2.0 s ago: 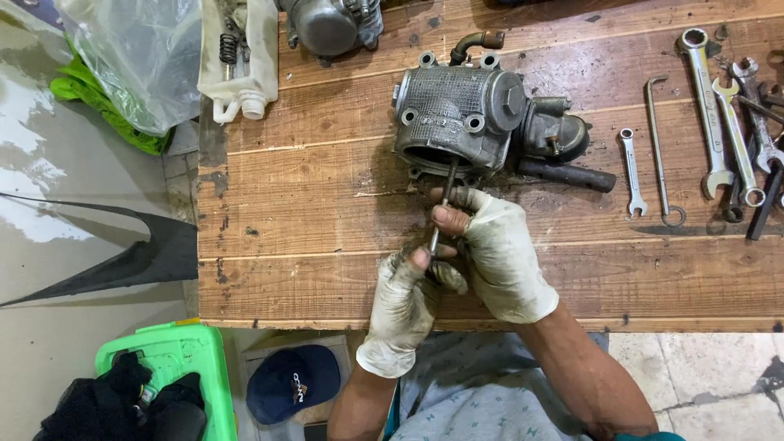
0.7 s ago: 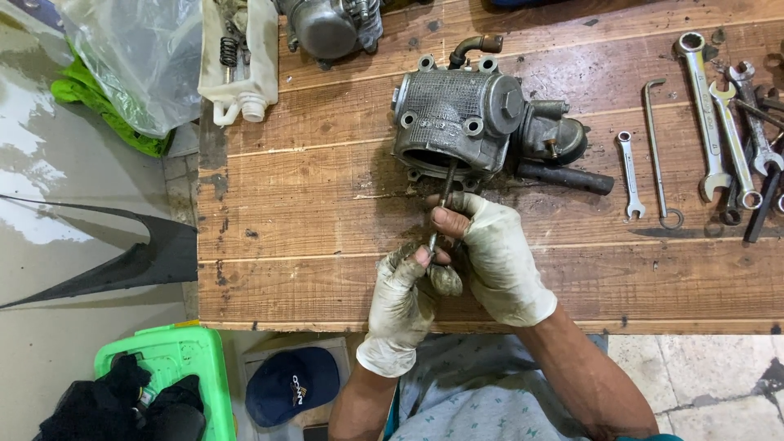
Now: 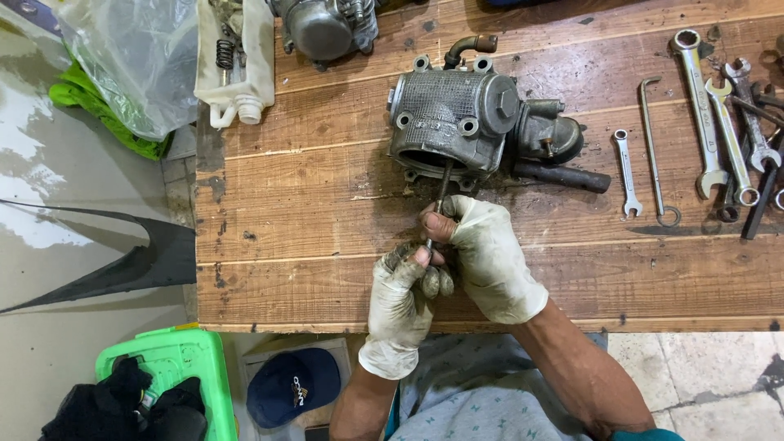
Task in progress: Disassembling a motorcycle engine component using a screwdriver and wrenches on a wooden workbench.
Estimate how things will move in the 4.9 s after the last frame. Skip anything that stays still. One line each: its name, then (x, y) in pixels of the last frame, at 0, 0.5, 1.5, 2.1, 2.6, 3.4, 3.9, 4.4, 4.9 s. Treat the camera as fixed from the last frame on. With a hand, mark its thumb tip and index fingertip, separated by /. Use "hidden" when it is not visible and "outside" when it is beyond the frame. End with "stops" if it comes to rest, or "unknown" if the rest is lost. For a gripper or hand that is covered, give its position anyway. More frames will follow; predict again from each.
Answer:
long steel bolt: (439, 211) (442, 207) (443, 203) (452, 197) stops
dark tubular socket wrench: (561, 176) (561, 176) (561, 176) (550, 247) (705, 181) (721, 132) stops
left hand: (428, 248)/(431, 257) (428, 244)/(431, 256) (399, 255)/(396, 275) (520, 279)/(524, 250) (532, 258)/(538, 237) (539, 254)/(542, 238) stops
right hand: (424, 208)/(428, 220) (441, 203)/(432, 214) (687, 232)/(673, 219) (549, 301)/(559, 251) (686, 227)/(709, 210) outside (772, 162)/outside outside (779, 150)/outside

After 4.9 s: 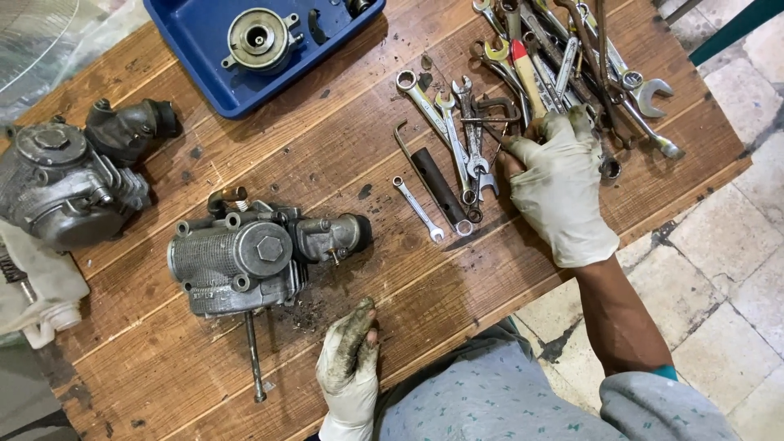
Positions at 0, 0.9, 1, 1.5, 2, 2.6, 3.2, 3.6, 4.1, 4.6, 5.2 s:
long steel bolt: (254, 356) (254, 356) (254, 356) (254, 356) (254, 356) (254, 356) (254, 356) (254, 356) (254, 356) (246, 334) (268, 356)
small rusty wrench: hidden hidden hidden hidden hidden hidden (487, 156) (362, 294) (226, 422) (225, 440) (379, 277)
left hand: (370, 332)/(371, 313) (369, 330)/(368, 312) (369, 330)/(368, 312) (369, 329)/(369, 312) (368, 331)/(368, 314) (368, 330)/(368, 312) (369, 335)/(367, 315) (347, 429)/(323, 396) (244, 426)/(235, 399) (268, 410)/(261, 378) (259, 392)/(259, 375)
right hand: (503, 150)/(520, 147) (553, 146)/(559, 130) (545, 154)/(544, 145) (512, 156)/(522, 143) (519, 127)/(542, 135) (559, 131)/(555, 126) (527, 155)/(530, 160) (399, 271)/(390, 274) (258, 382)/(221, 414) (272, 411)/(244, 429) (491, 227)/(478, 217)

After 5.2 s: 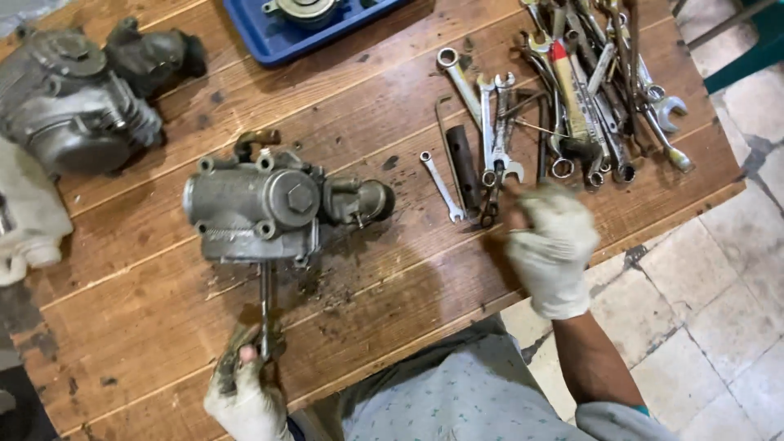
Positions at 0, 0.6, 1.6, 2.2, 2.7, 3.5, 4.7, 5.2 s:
long steel bolt: (266, 309) (249, 311) (258, 306) (261, 306) (261, 306) (251, 302) stops
small silver combination wrench: (441, 186) (441, 186) (426, 156) (372, 244) (265, 337) (249, 392) hidden hidden
small rusty wrench: (405, 231) (524, 128) (528, 154) (528, 154) (528, 154) (528, 154) (528, 154) hidden
wooden brush with red tip: (570, 98) (570, 98) (570, 98) (570, 98) (570, 98) (570, 98) (567, 71) (496, 107)
left hand: (253, 346)/(251, 330) (240, 335)/(236, 331) (252, 331)/(249, 311) (236, 355)/(222, 332) (226, 393)/(200, 356) (274, 395)/(247, 346) unknown
right hand: (519, 196)/(508, 183) (509, 156)/(518, 149) (452, 181)/(452, 175) (382, 255)/(379, 239) (267, 332)/(269, 327) (264, 378)/(264, 362) (570, 101)/(586, 95) (503, 135)/(514, 129)

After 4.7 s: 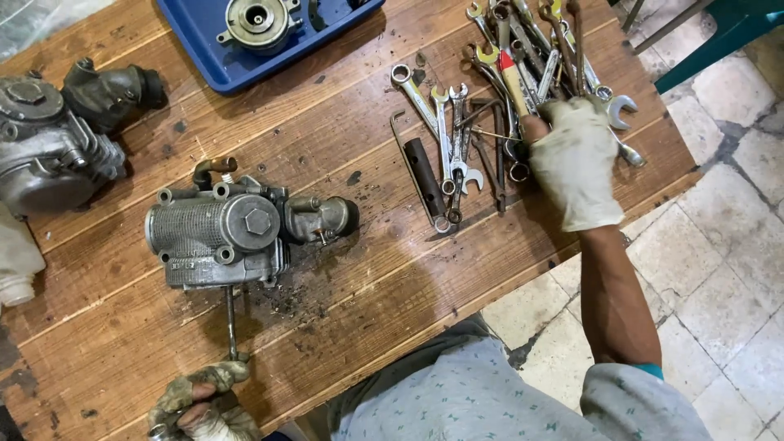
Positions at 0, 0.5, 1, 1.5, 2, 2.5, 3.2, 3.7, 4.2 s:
long steel bolt: (232, 323) (232, 323) (232, 323) (233, 331) (269, 310) (250, 321) (245, 325) (248, 327) (267, 307)
small silver combination wrench: hidden hidden (182, 403) (192, 409) (251, 380) (234, 395) (218, 416) (210, 403) (242, 369)
wooden brush with red tip: (517, 96) (453, 132) (452, 150) stops
long silver double ring wrench: (536, 116) (536, 116) (534, 92) (406, 174) (234, 284) (238, 280) (244, 275) (245, 287) (254, 331)
right hand: (524, 121)/(539, 115) (463, 157)/(474, 151) (537, 131)/(552, 119) (466, 210)/(463, 199) (321, 310)/(289, 281) (313, 329)/(307, 323) (314, 301)/(295, 274) (319, 317)/(297, 282) (334, 346)/(307, 327)

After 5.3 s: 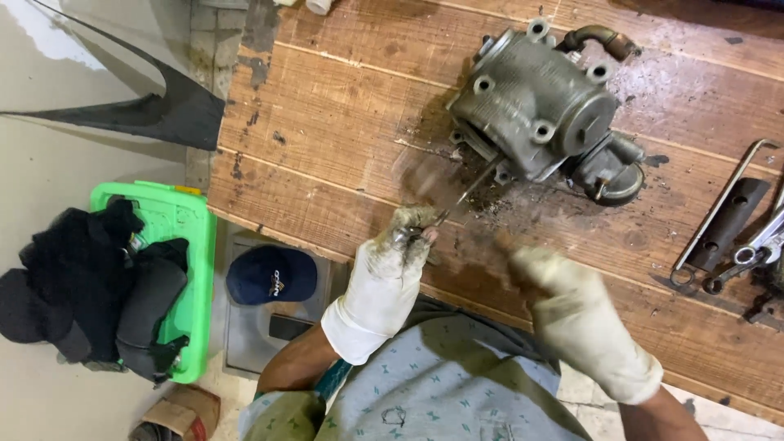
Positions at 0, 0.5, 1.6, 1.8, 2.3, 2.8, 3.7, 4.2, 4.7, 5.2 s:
long steel bolt: (464, 196) (461, 198) (465, 196) (463, 198) (430, 223) (471, 256) (499, 280) (500, 260) (502, 248) (523, 255)
small silver combination wrench: (414, 232) (410, 233) (387, 220) (385, 217) (352, 231) (397, 241) (465, 199) (434, 177) (434, 187) (451, 186)
long silver double ring wrench: (472, 227) hidden (621, 260) (619, 253) (638, 261) stops
short steel rocker shaft: hidden hidden hidden hidden (481, 182) (502, 205) (495, 220) (472, 183) (473, 185) (492, 184)
left hand: (428, 244)/(425, 210) (415, 234)/(428, 217) (423, 232)/(415, 214) (430, 237)/(416, 221) (399, 254)/(386, 241) (425, 254)/(433, 246) (502, 219)/(505, 214) (482, 189)/(481, 193) (492, 192)/(491, 195) (515, 195)/(514, 195)
right hand: (522, 287)/(497, 266) (537, 267)/(529, 220) (659, 302)/(646, 273) (659, 290)/(648, 272) (488, 248)/(469, 238) (471, 245)/(465, 258) (493, 246)/(483, 268) (511, 280)/(480, 285) (514, 269)/(494, 290) (544, 278)/(505, 291)

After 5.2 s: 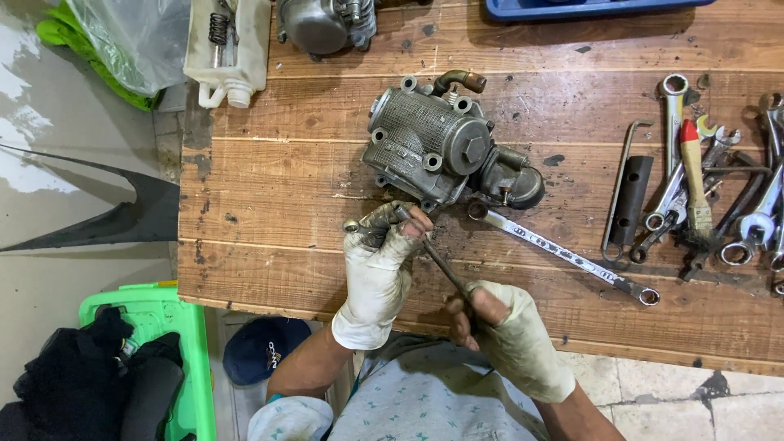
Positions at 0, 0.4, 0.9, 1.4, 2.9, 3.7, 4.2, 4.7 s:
long steel bolt: (448, 272) (453, 272) (461, 267) (472, 267) (577, 215) (566, 220) (552, 223) (566, 222)
small silver combination wrench: (364, 229) (365, 230) (373, 226) (385, 223) (434, 97) outside outside outside
short steel rocker shaft: (405, 217) (410, 216) (420, 212) (432, 212) (470, 99) outside outside outside
left hand: (418, 224)/(421, 223) (420, 224)/(423, 224) (429, 220)/(432, 224) (442, 220)/(444, 216) (486, 122)/(481, 121) outside outside (676, 1)/(658, 13)
right hand: (476, 287)/(451, 308) (481, 293)/(458, 311) (487, 290)/(477, 310) (493, 295)/(487, 307) (589, 252)/(589, 267) (584, 243)/(597, 252) (566, 251)/(576, 257) (590, 247)/(596, 241)

